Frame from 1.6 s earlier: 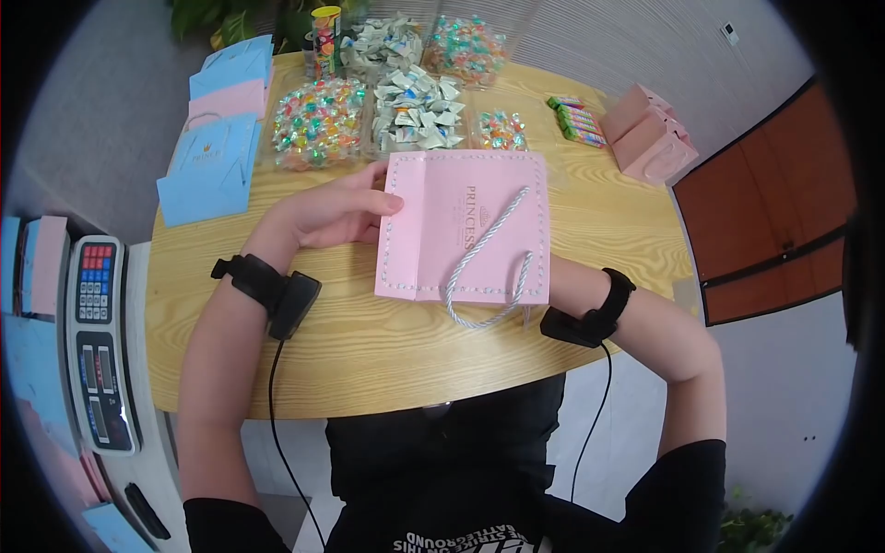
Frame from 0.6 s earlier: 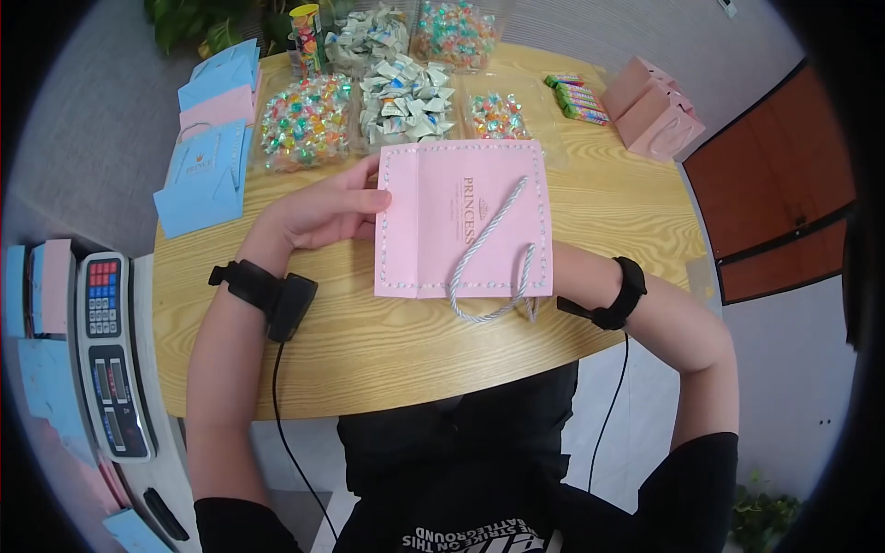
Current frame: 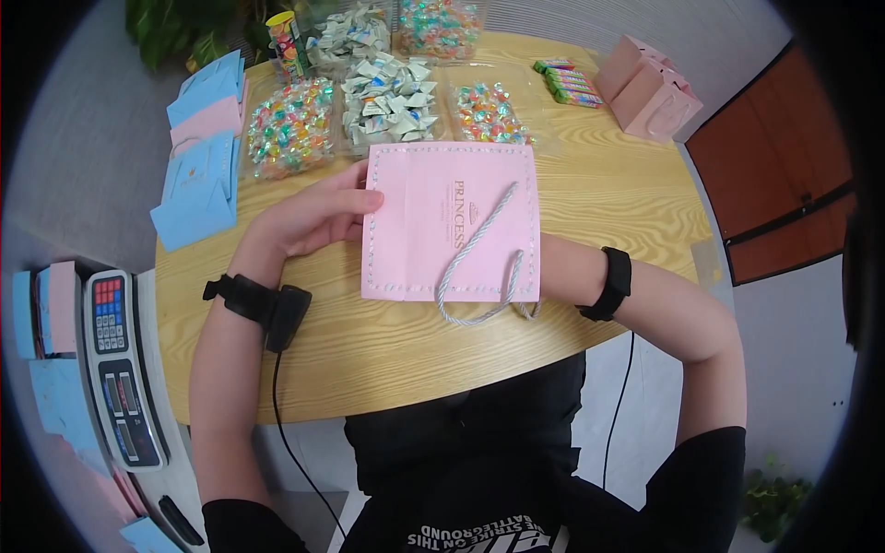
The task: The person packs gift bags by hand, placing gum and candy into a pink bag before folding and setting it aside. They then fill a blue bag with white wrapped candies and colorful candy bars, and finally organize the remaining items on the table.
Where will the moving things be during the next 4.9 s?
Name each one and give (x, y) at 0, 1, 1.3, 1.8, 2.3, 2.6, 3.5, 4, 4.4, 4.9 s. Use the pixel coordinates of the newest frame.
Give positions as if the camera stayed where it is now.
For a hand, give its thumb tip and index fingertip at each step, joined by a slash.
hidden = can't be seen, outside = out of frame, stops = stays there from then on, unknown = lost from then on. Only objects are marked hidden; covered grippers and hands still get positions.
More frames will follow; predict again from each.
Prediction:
pink PRINCESS gift bag: (451, 221) (439, 237) (430, 234) (422, 216) (419, 221) (424, 214) (417, 218) (419, 215) (409, 220) (419, 219)
Halls candy stick: (578, 100) (578, 100) (578, 100) (580, 121) (503, 237) hidden hidden (407, 225) (397, 225) hidden
Halls candy stick: (573, 90) (573, 90) (573, 90) (573, 90) (573, 90) (573, 90) (573, 90) (573, 90) (574, 116) (503, 200)
left hand: (383, 197)/(401, 166) (371, 216)/(384, 184) (361, 213)/(381, 185) (341, 212)/(366, 184) (345, 209)/(369, 179) (351, 211)/(375, 179) (346, 211)/(369, 180) (345, 216)/(366, 180) (341, 223)/(353, 181) (351, 213)/(377, 178)
right hand: (454, 226)/(418, 220) (461, 268)/(434, 241) (591, 131)/(577, 113) (590, 127)/(589, 115) (485, 218)/(474, 179) (383, 221)/(373, 210) (440, 249)/(421, 225) (577, 102)/(568, 81) (582, 116)/(579, 108) (483, 183)/(480, 164)

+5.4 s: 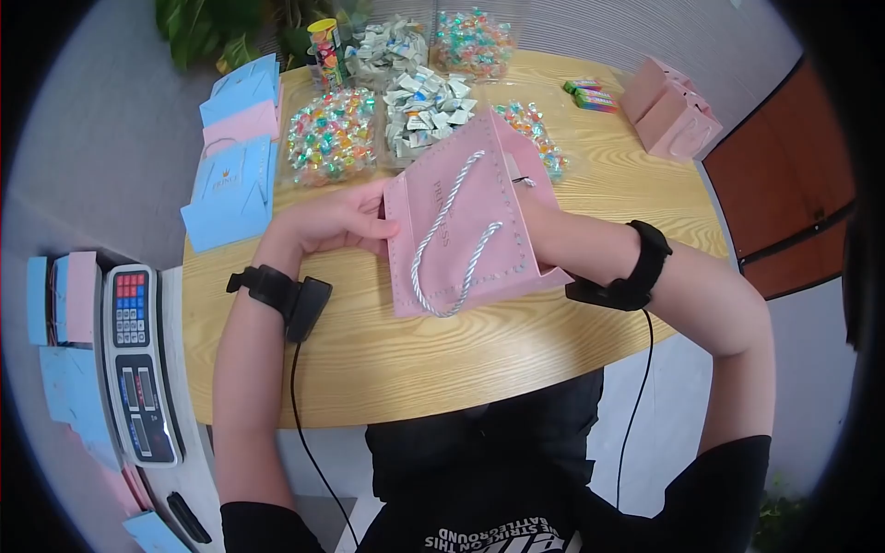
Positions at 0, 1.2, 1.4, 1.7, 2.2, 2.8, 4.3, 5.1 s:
pink PRINCESS gift bag: (467, 218) (471, 221) (470, 221) (454, 225) (457, 227) (466, 224) (485, 224) (481, 225)
Halls candy stick: (597, 106) (597, 106) (597, 106) (594, 126) (596, 190) hidden (484, 224) (486, 226)
Halls candy stick: (593, 97) (593, 97) (593, 97) (593, 97) (593, 97) (593, 97) (593, 97) (599, 120)
left hand: (403, 226)/(426, 192) (398, 228)/(417, 193) (398, 229)/(412, 191) (394, 237)/(401, 190) (397, 230)/(411, 192) (404, 236)/(427, 199) stops
right hand: (427, 219)/(409, 209) (602, 81)/(597, 71) (606, 109)/(598, 97) (604, 128)/(595, 115) (571, 190)/(569, 178) (470, 270)/(463, 248) (578, 85)/(581, 83) (609, 131)/(609, 118)

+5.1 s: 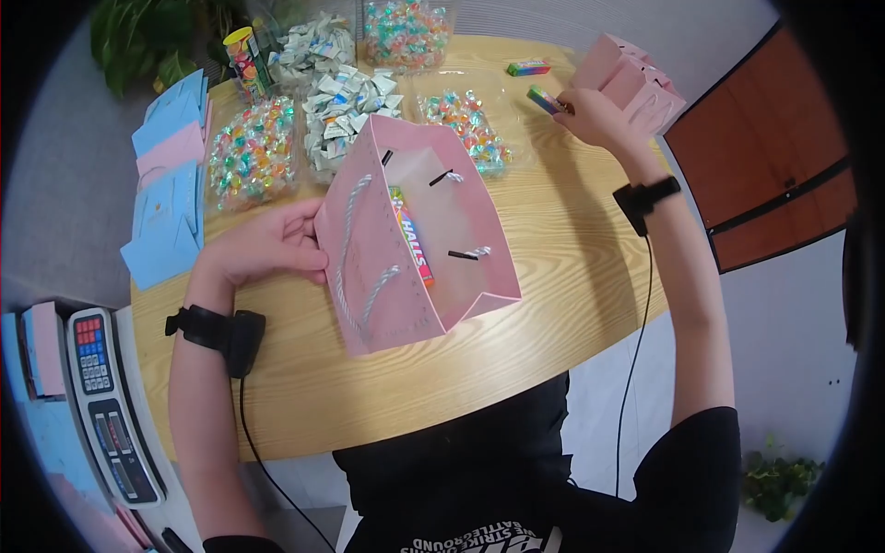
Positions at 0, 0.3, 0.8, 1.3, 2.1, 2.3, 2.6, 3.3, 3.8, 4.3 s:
pink PRINCESS gift bag: (412, 235) (410, 238) (398, 238) (415, 234) (415, 254) (414, 245) (407, 240) (390, 235) stops
Halls candy stick: (412, 239) (404, 235) (410, 239) (416, 242) (411, 241) (408, 241) (406, 238) (397, 213) (390, 195) (395, 205)
Halls candy stick: (546, 102) (508, 160) hidden hidden hidden (393, 255) (383, 244) (373, 219) (366, 201) (371, 217)
Halls candy stick: (528, 68) (528, 68) (528, 68) (526, 71) (523, 76) (536, 88) (492, 128) (402, 177) (347, 212) (347, 230)
right hand: (558, 113)/(558, 100) (526, 184)/(517, 146) (386, 302)/(379, 274) (491, 71)/(484, 69) (538, 79)/(521, 67) (551, 97)/(543, 84) (533, 155)/(503, 111) (404, 317)/(398, 293) (385, 322)/(404, 290) (430, 315)/(464, 309)

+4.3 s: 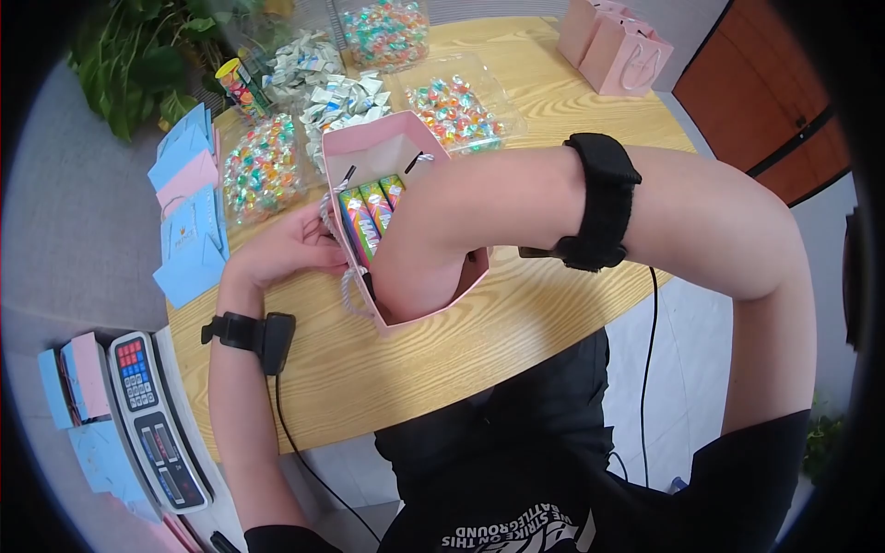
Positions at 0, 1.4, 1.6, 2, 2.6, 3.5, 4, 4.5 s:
pink PRINCESS gift bag: (398, 224) (394, 234) (388, 237) (396, 222) (403, 230) (600, 140) (656, 91) (656, 94)
Halls candy stick: (396, 194) (410, 227) (400, 225) (404, 183) (439, 190) hidden hidden hidden
Halls candy stick: (378, 209) (392, 243) (382, 245) (396, 203) (434, 211) hidden hidden hidden
Halls candy stick: (359, 225) (377, 259) (364, 261) (388, 224) (429, 230) hidden hidden hidden
left hand: (347, 260)/(362, 207) (332, 235)/(311, 141) (307, 239)/(309, 187) (235, 289)/(223, 267) (337, 100)/(325, 45) (603, 153)/(573, 71) (653, 91)/(640, 42) (648, 89)/(630, 34)
right hand: (431, 287)/(462, 277) (387, 107)/(365, 108) (358, 59)/(316, 59) (390, 5)/(355, 4) (404, 114)/(308, 92) (699, 15)/outside (709, 22)/(702, 8) (692, 32)/(694, 31)

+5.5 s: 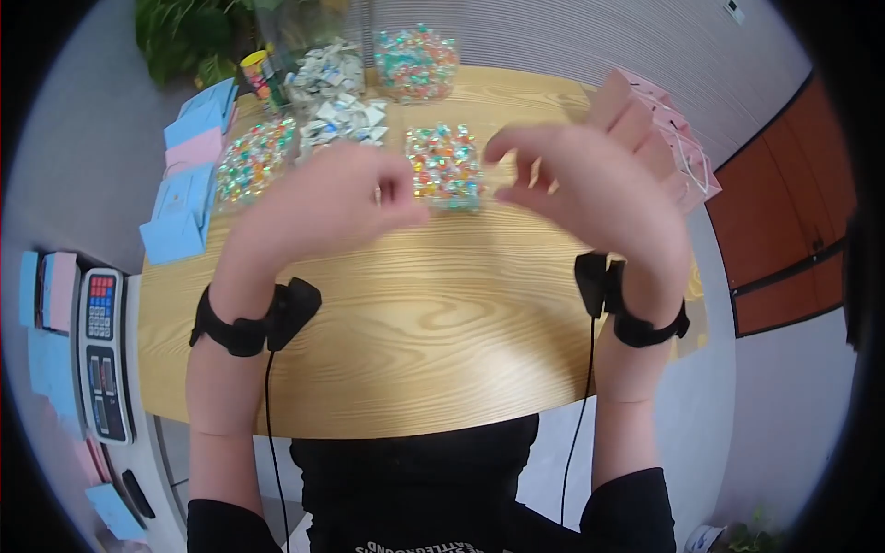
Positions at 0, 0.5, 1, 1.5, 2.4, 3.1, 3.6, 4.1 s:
blue PRINCE gift bag: (178, 216) (178, 216) (178, 216) (178, 216) (246, 148) (298, 63) (294, 72) (372, 91)
left hand: (419, 221)/(389, 212) (386, 332)/(369, 300) (382, 334)/(366, 302) (237, 235)/(240, 229) (162, 217)/(166, 196) (213, 51)/(237, 42) (172, 61)/(212, 35) (234, 53)/(276, 44)
right hand: (514, 194)/(509, 163) (420, 305)/(399, 268) (422, 303)/(398, 264) (388, 314)/(374, 277) (216, 119)/(251, 72) (280, 24)/(313, 7) (325, 46)/(350, 78) (352, 83)/(350, 84)

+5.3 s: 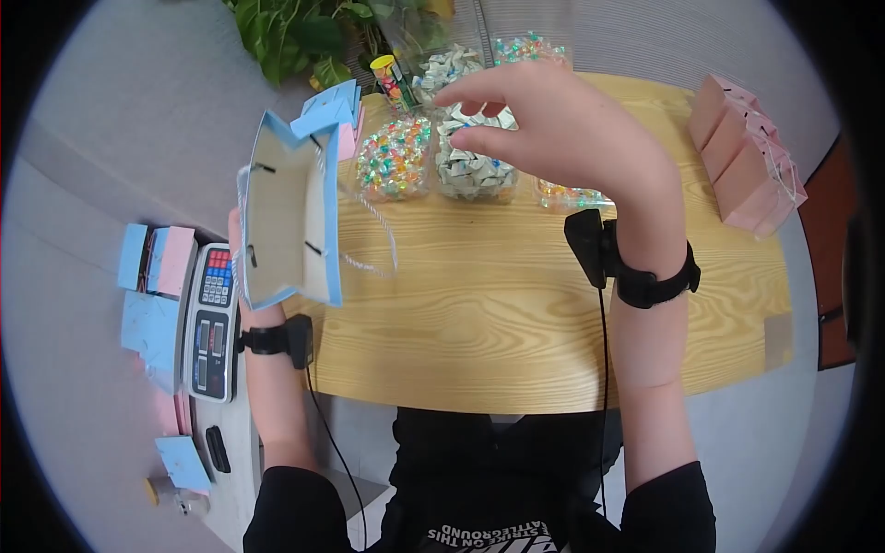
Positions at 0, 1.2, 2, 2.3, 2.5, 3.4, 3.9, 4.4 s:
blue PRINCE gift bag: (293, 210) (404, 249) (399, 241) (399, 241) (399, 240) (388, 246) (402, 237) (403, 235)
handful of white wrapped candies: hidden hidden (457, 136) (461, 124) (452, 101) hidden hidden hidden
left hand: (248, 199)/(281, 186) (320, 239)/(354, 221) stops
right hand: (461, 137)/(451, 98) (461, 181)/(452, 144) (456, 145)/(453, 128) (454, 135)/(458, 115) (450, 120)/(454, 113) (399, 262)/(385, 252) (414, 141)/(404, 123) (454, 182)/(455, 144)

